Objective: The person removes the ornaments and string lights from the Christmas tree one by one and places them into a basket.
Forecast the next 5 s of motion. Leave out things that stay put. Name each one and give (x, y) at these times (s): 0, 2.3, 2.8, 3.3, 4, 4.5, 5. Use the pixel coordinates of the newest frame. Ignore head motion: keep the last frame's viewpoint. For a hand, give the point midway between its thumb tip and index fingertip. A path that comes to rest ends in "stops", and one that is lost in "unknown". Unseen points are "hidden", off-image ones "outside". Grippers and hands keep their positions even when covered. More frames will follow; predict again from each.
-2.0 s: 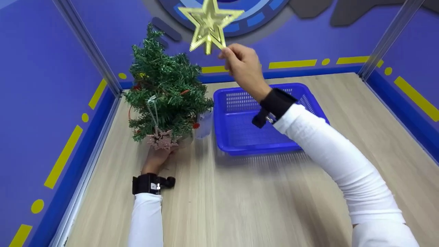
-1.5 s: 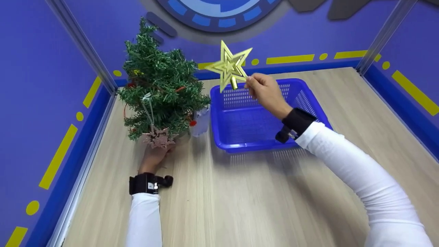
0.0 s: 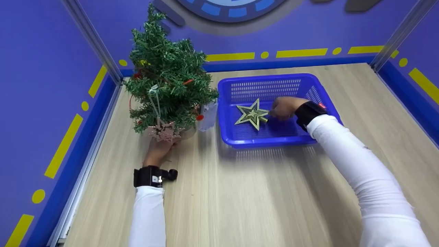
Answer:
gold star tree topper: (252, 114) (244, 127) stops
pink glitter snowflake ornament: (164, 131) (164, 131) (164, 132) (161, 128) (169, 116) (224, 80) (242, 86)
right hand: (275, 120) (189, 138) (179, 144) (178, 139) (189, 127) (240, 100) (258, 104)

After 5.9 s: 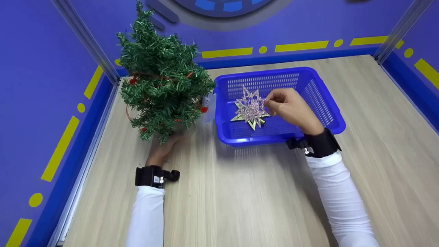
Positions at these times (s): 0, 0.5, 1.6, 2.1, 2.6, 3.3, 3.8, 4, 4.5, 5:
pink glitter snowflake ornament: (251, 106) (255, 117) (248, 127) (245, 128) (242, 136) stops
right hand: (267, 108) (268, 117) (257, 123) (254, 128) (252, 119) (248, 127) (245, 129) (245, 129) stops

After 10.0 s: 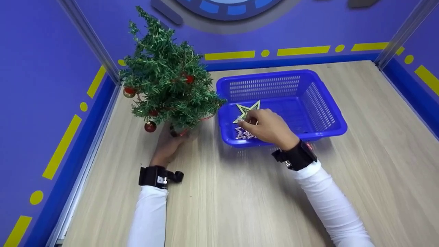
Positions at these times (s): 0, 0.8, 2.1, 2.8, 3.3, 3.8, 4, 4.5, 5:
red ball ornament: (150, 126) (150, 126) (150, 126) (175, 135) (179, 130) (176, 136) (181, 134) (220, 111) (249, 121)
right hand: (244, 128) (235, 127) (192, 141) (177, 138) (180, 133) (179, 140) (185, 136) (222, 118) (251, 126)

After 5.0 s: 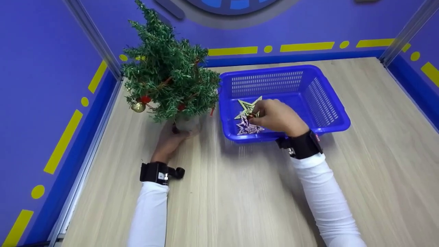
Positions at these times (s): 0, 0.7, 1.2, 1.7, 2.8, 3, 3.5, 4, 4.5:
red ball ornament: (251, 118) (252, 126) (246, 130) (239, 133) (239, 133) (239, 133) (239, 133) (239, 133) hidden
right hand: (252, 123) (254, 132) (253, 133) (252, 132) (252, 130) (252, 131) (251, 130) (240, 110) (205, 108)

